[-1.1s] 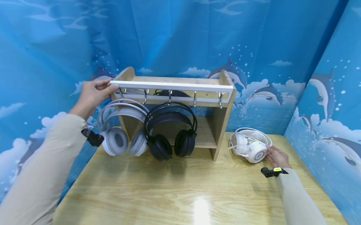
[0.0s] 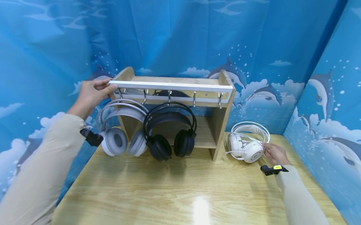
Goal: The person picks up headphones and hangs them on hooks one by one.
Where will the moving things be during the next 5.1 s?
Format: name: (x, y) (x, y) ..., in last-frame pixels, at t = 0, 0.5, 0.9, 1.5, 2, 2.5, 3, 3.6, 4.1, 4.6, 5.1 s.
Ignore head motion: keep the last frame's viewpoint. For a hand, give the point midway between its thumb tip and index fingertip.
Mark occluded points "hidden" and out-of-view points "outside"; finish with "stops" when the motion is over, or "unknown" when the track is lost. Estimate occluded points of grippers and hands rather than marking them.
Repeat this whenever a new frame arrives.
white headset with wrapped cable: (248, 142) (247, 141) (246, 141) (246, 142) (244, 141) (245, 142) (249, 140) (252, 142) (252, 144) (250, 146) (239, 145)
right hand: (261, 143) (262, 140) (264, 139) (264, 139) (263, 138) (265, 139) (270, 138) (275, 140) (277, 141) (275, 141) (265, 139)

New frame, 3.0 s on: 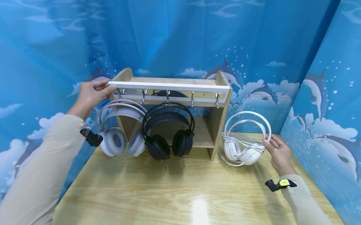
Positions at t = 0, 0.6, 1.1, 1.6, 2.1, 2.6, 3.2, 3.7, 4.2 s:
white headset with wrapped cable: (246, 139) (249, 141) (249, 143) (246, 144) (236, 143) (223, 143) (212, 141) (210, 139) (210, 139)
right hand: (266, 137) (271, 139) (273, 139) (271, 139) (261, 138) (248, 136) (237, 133) (233, 131) (233, 129)

